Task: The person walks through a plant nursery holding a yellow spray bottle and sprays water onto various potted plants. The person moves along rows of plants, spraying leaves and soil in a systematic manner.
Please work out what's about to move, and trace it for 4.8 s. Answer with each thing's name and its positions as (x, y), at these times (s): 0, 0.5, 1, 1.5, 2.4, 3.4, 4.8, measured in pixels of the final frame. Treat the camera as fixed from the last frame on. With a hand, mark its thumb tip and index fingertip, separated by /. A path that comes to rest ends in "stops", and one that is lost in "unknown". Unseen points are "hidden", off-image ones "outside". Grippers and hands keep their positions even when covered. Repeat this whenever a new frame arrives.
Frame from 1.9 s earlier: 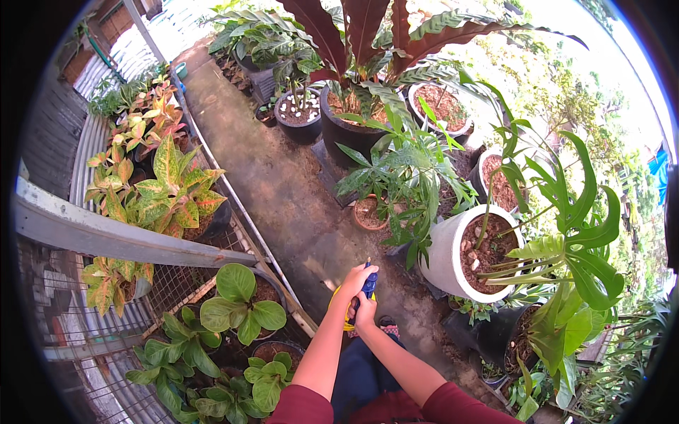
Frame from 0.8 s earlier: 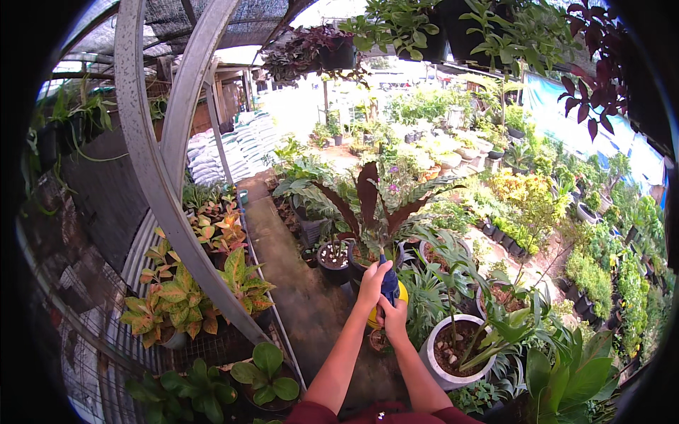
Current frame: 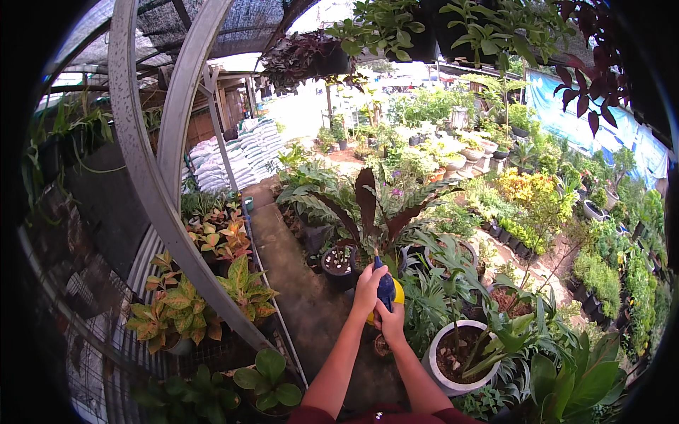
yellow spray bottle with blue pump head: (387, 295) (380, 323) (393, 313) (405, 307) (402, 309) (386, 298) (419, 330)
left hand: (382, 267)/(385, 270) (374, 289)/(380, 297) (389, 283)/(391, 287) (401, 285)/(402, 284) (398, 278)/(403, 281) (378, 285)/(377, 274) (424, 294)/(427, 304)
right hand: (377, 298)/(378, 314) (372, 317)/(375, 331) (385, 313)/(386, 327) (395, 314)/(395, 326) (395, 307)/(395, 321) (377, 314)/(377, 325) (420, 318)/(419, 330)

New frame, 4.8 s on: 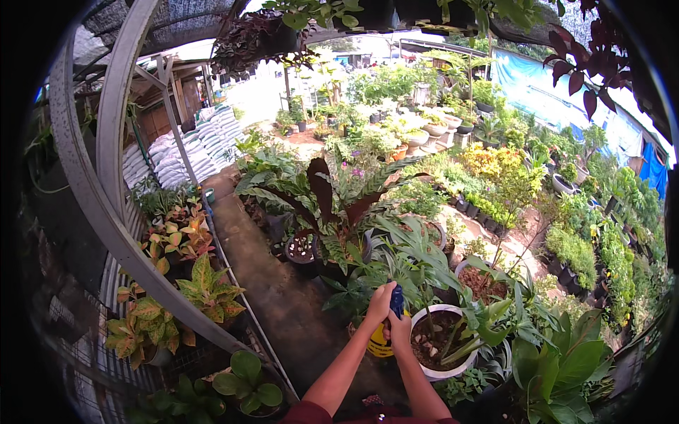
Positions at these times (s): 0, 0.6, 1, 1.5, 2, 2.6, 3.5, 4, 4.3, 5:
yellow spray bottle with blue pump head: (389, 320) (377, 299) (370, 292) (370, 295) (380, 288) (377, 288) (342, 325) (350, 326) (352, 334) (369, 316)
left hand: (391, 282)/(395, 291) (376, 259)/(380, 270) (367, 251)/(373, 263) (366, 256)/(373, 266) (378, 253)/(381, 262) (372, 259)/(377, 263) (325, 301)/(334, 299) (337, 298)/(344, 302) (337, 301)/(346, 307) (364, 284)/(368, 285)
right hand: (388, 308)/(389, 321) (376, 285)/(377, 297) (368, 277)/(370, 289) (367, 281)/(370, 293) (376, 278)/(377, 290) (370, 287)/(372, 299) (331, 326)/(337, 338) (341, 324)/(346, 337) (342, 327)/(347, 340) (364, 312)/(367, 325)

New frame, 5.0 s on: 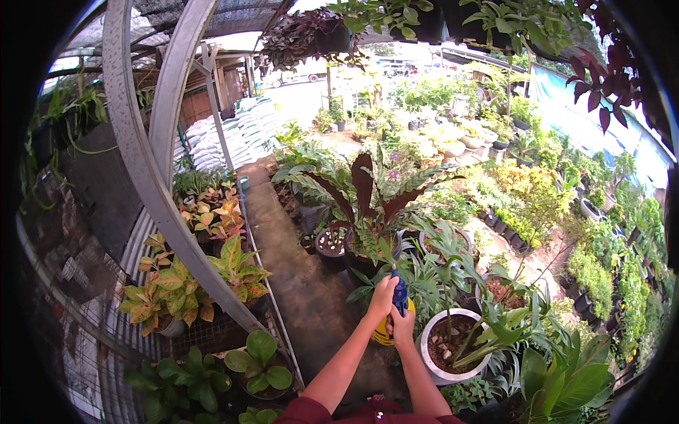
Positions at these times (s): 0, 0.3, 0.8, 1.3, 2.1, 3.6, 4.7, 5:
yellow spray bottle with blue pump head: (395, 310) (396, 305) (408, 295) (375, 276) (374, 285) (307, 226) (288, 182) (285, 177)
left hand: (395, 278)/(397, 280) (400, 276)/(397, 275) (413, 263)/(411, 270) (363, 256)/(366, 254) (372, 251)/(379, 258) (299, 210)/(305, 212) (290, 173)/(297, 177) (293, 166)/(296, 171)
right hand: (391, 304)/(392, 317) (395, 303)/(395, 316) (403, 292)/(402, 304) (366, 284)/(368, 297) (369, 274)/(369, 287) (298, 221)/(300, 231) (282, 182)/(279, 186) (282, 171)/(279, 175)

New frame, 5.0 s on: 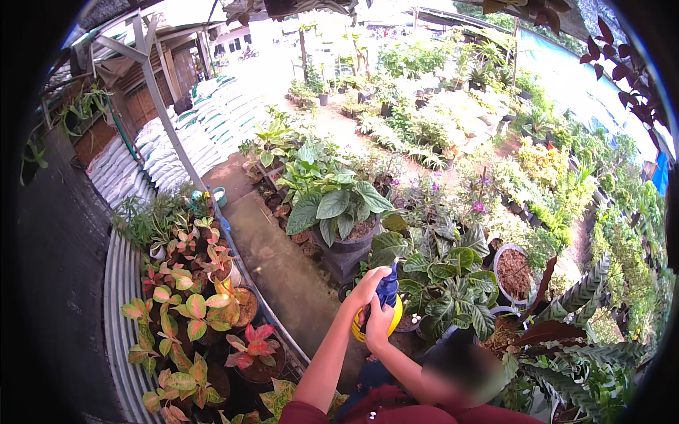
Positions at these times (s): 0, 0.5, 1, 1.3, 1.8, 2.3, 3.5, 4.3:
yellow spray bottle with blue pump head: (383, 303) (366, 235) (389, 206) (389, 217) (343, 243) (338, 234) (326, 258) (320, 240)
left hand: (387, 269)/(393, 276) (377, 209)/(381, 220) (403, 187)/(409, 196) (408, 198)/(416, 210) (372, 231)/(374, 244) (366, 222)/(357, 231) (365, 258)/(355, 263) (351, 208)/(338, 217)
right hand: (375, 294)/(370, 304) (361, 222)/(353, 233) (384, 193)/(377, 196) (389, 204)/(385, 205) (346, 230)/(335, 236) (341, 247)/(337, 250) (344, 263)/(337, 266) (335, 264)/(332, 266)

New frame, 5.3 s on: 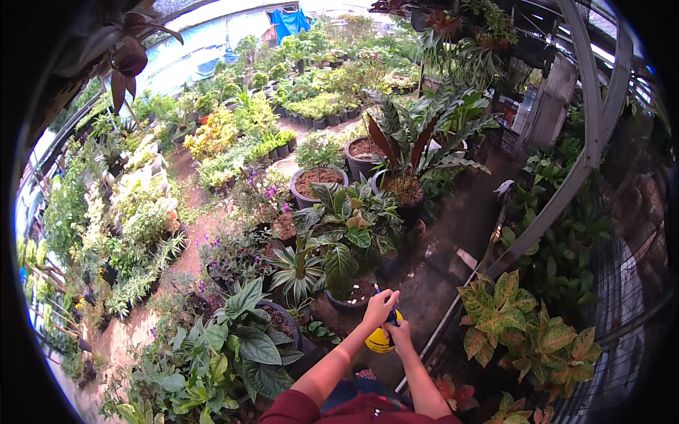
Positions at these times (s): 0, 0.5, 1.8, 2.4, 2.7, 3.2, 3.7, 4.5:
yellow spray bottle with blue pump head: (383, 331) (394, 340) (390, 322) (388, 323) (387, 334) (382, 320) (390, 335) (396, 327)
left hand: (400, 294)/(396, 303) (403, 316)/(397, 319) (393, 296)/(390, 307) (397, 284)/(394, 296) (388, 307)/(385, 318) (404, 284)/(402, 298) (396, 287)/(395, 301) (399, 311)/(389, 312)
right hand: (384, 324)/(386, 328) (388, 338)/(391, 342) (385, 325)/(391, 331) (385, 331)/(388, 335) (383, 338)/(386, 341) (388, 331)/(394, 338) (387, 337)/(392, 341) (393, 329)/(398, 333)

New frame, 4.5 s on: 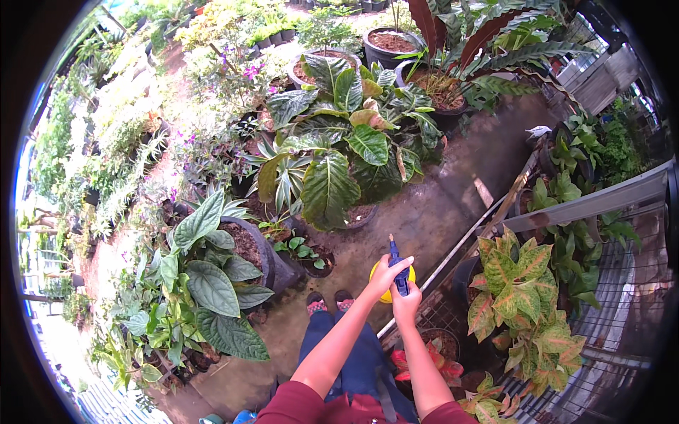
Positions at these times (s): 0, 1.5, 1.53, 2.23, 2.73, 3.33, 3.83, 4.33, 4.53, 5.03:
yellow spray bottle with blue pump head: (396, 279) (318, 332) (315, 334) (304, 385) (311, 361) (337, 359) (329, 336) (328, 341) (314, 326) (337, 353)
left hand: (406, 259)/(390, 252) (327, 279)/(332, 290) (323, 284)/(330, 297) (324, 348)/(328, 359) (316, 324)/(323, 334) (331, 317)/(342, 328) (317, 304)/(327, 311) (314, 305)/(325, 314) (301, 293)/(309, 297) (334, 311)/(343, 322)
right hand: (392, 282)/(397, 287) (323, 316)/(331, 322) (319, 319)/(328, 326) (312, 369)/(316, 375) (317, 344)/(321, 351) (335, 342)/(341, 350) (322, 327)/(331, 335) (320, 327)/(327, 333) (308, 315)/(317, 324) (334, 333)/(339, 345)

